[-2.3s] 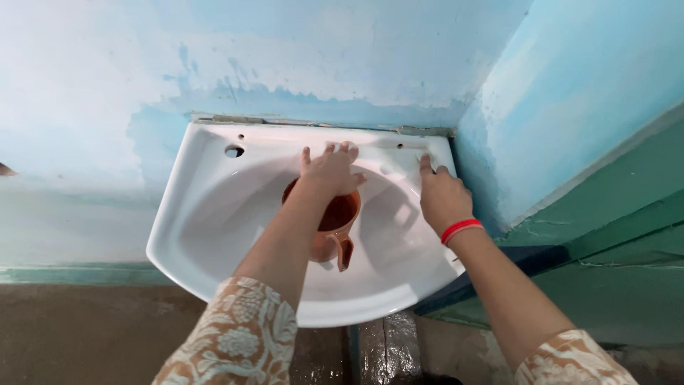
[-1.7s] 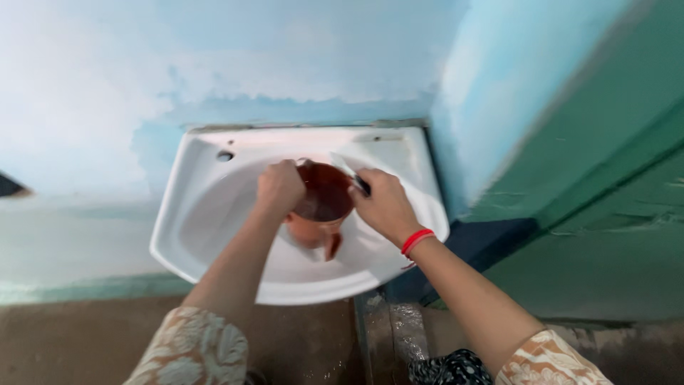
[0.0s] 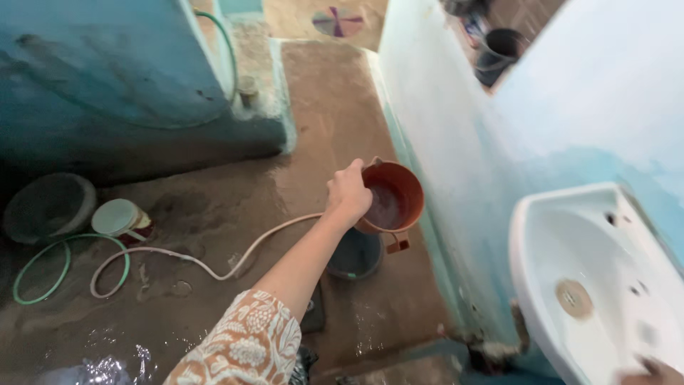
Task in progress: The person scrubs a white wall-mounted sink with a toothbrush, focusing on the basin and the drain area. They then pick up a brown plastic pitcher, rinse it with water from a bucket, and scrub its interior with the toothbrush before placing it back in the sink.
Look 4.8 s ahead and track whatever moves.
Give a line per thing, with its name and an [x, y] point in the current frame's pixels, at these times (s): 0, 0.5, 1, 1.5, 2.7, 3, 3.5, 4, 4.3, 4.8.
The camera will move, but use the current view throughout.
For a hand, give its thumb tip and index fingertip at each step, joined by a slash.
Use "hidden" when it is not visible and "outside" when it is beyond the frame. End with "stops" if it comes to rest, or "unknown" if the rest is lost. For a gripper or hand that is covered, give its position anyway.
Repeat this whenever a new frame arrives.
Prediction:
brown plastic pitcher: [391, 199] [252, 149] [119, 140] [90, 118] [32, 108] outside outside [2, 180] [46, 199] [56, 205]
toothbrush with green bristles: hidden [296, 168] [188, 162] [162, 132] [113, 111] [88, 140] [91, 150] [92, 181] [144, 180] [96, 188]
left hand: [362, 188]/[365, 169] [261, 163]/[258, 150] [142, 163]/[129, 152] [112, 152]/[98, 146] [80, 144]/[67, 133] [51, 164]/[36, 153] [58, 173]/[43, 163] [74, 209]/[59, 200] [88, 227]/[74, 217] [105, 229]/[89, 219]
right hand: [609, 329]/[613, 314] [276, 165]/[278, 161] [174, 181]/[177, 169] [168, 137]/[156, 133] [105, 131]/[101, 132] [75, 169]/[83, 156] [86, 164]/[79, 161] [88, 185]/[80, 182] [132, 179]/[130, 179] [86, 189]/[82, 196]

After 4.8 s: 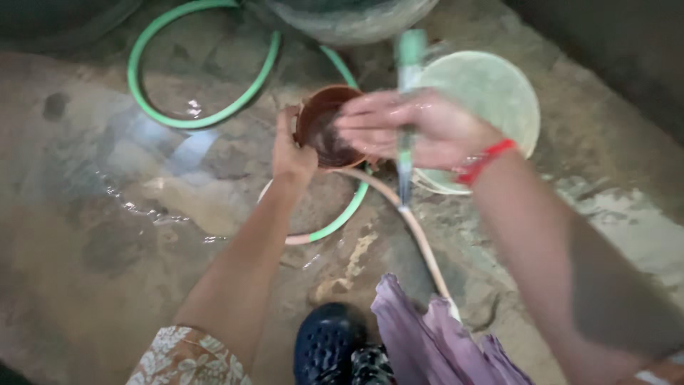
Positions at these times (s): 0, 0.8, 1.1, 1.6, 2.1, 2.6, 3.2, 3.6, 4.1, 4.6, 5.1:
brown plastic pitcher: [329, 127] [262, 193] [262, 193] [262, 193] [287, 170] [273, 141] hidden hidden hidden outside [493, 224]
toothbrush with green bristles: [407, 120] [366, 182] [393, 191] [371, 187] [444, 192] [341, 151] [429, 200] [572, 207] [605, 225] [507, 221] [461, 206]
left hand: [306, 147]/[297, 107] [330, 147]/[343, 154] [299, 165]/[303, 161] [312, 151]/[326, 151] [294, 160]/[269, 150] [278, 152]/[270, 126] [361, 150]/[363, 109] [469, 138]/[454, 130] [559, 63]/[501, 60] [391, 149]/[391, 142] [407, 149]/[397, 125]
right hand: [389, 104]/[360, 102] [346, 176]/[325, 168] [373, 177]/[363, 169] [356, 180]/[332, 168] [430, 167]/[428, 158] [328, 155]/[325, 134] [418, 207]/[416, 184] [547, 178]/[540, 186] [627, 156]/[632, 175] [493, 178]/[481, 194] [454, 165]/[445, 176]

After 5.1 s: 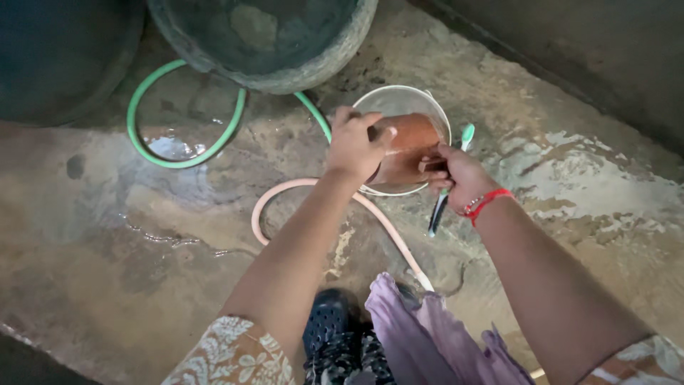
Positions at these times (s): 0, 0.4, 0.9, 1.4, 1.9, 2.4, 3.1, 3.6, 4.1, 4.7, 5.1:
brown plastic pitcher: [404, 148] [397, 138] [417, 110] hidden hidden hidden hidden hidden hidden hidden hidden
toothbrush with green bristles: [450, 180] [433, 167] [420, 159] [466, 196] [597, 275] hidden hidden hidden hidden hidden hidden
left hand: [389, 135]/[379, 117] [371, 141]/[366, 144] [381, 114]/[367, 122] [363, 153]/[376, 122] [391, 207]/[401, 164] [491, 375]/[496, 249] unknown
right hand: [438, 146]/[431, 155] [411, 145]/[417, 154] [409, 159]/[418, 149] [418, 187]/[425, 172] [467, 235]/[471, 195] outside unknown

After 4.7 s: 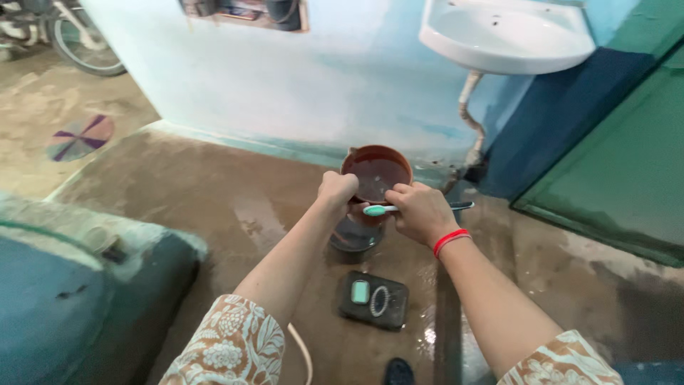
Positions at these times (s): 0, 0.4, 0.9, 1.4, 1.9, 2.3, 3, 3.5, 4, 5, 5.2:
brown plastic pitcher: [375, 183] [443, 166] [499, 140] [555, 20] outside [482, 25] [473, 41] [472, 46] [464, 52] [468, 28] [459, 16]
toothbrush with green bristles: [417, 207] [521, 179] [618, 143] outside outside outside outside [526, 26] [516, 27] stops
left hand: [353, 184]/[356, 183] [419, 168]/[422, 167] [469, 139]/[471, 140] [526, 15]/[525, 23] outside/[490, 3] [465, 26]/[468, 29] [462, 30]/[455, 32] [471, 28]/[474, 29] [461, 9]/[461, 11] [419, 18]/[422, 11] [421, 20]/[424, 9]
right hand: [399, 210]/[395, 203] [467, 193]/[463, 186] [524, 165]/[522, 160] [571, 39]/[583, 28] [523, 8]/[526, 2] [493, 40]/[495, 36] [490, 20]/[498, 26] [499, 61]/[495, 64] [469, 34]/[460, 32] [475, 41]/[477, 37] [467, 24]/[470, 19]

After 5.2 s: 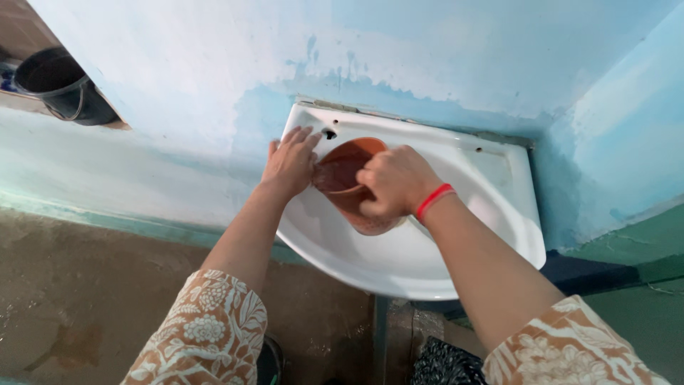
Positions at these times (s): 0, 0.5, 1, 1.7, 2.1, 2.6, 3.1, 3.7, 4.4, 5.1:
brown plastic pitcher: [358, 185] [404, 173] [456, 175] [516, 210] [474, 204] [477, 193] [484, 190] [455, 204] [397, 189] [367, 186]
left hand: [309, 156]/[317, 135] [354, 137]/[353, 129] [445, 111]/[438, 137] [523, 139]/[504, 151] [476, 167]/[461, 160] [476, 165]/[477, 157] [472, 166]/[476, 145] [438, 176]/[449, 163] [363, 173]/[372, 154] [307, 208]/[310, 174]
right hand: [370, 205]/[378, 191] [406, 171]/[419, 166] [463, 162]/[477, 162] [531, 202]/[536, 198] [493, 208]/[504, 203] [537, 207]/[527, 203] [505, 215]/[501, 213] [466, 225]/[456, 216] [436, 207]/[432, 199] [395, 221]/[407, 212]

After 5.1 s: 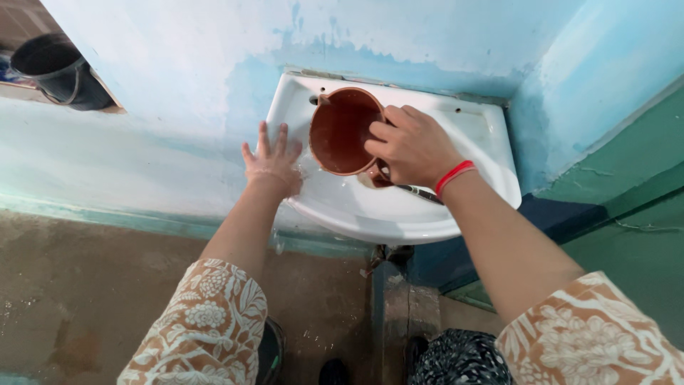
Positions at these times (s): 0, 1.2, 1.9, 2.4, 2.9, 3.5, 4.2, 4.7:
brown plastic pitcher: [351, 137] [341, 154] [388, 128] [427, 137] [484, 135] [463, 136] [375, 156] [384, 162]
toothbrush with green bristles: [413, 190] [413, 190] [413, 190] [413, 190] [413, 190] [413, 190] [408, 182] [456, 135]
left hand: [299, 176]/[300, 146] [293, 168]/[296, 130] [364, 84]/[379, 104] [427, 99]/[417, 123] [498, 95]/[471, 90] [475, 82]/[453, 121] [358, 176]/[349, 162] [382, 176]/[374, 164]
right hand: [377, 167]/[387, 156] [354, 147]/[357, 137] [416, 107]/[415, 111] [464, 97]/[455, 105] [543, 88]/[515, 96] [528, 110]/[486, 137] [421, 202]/[412, 203] [456, 160]/[463, 139]

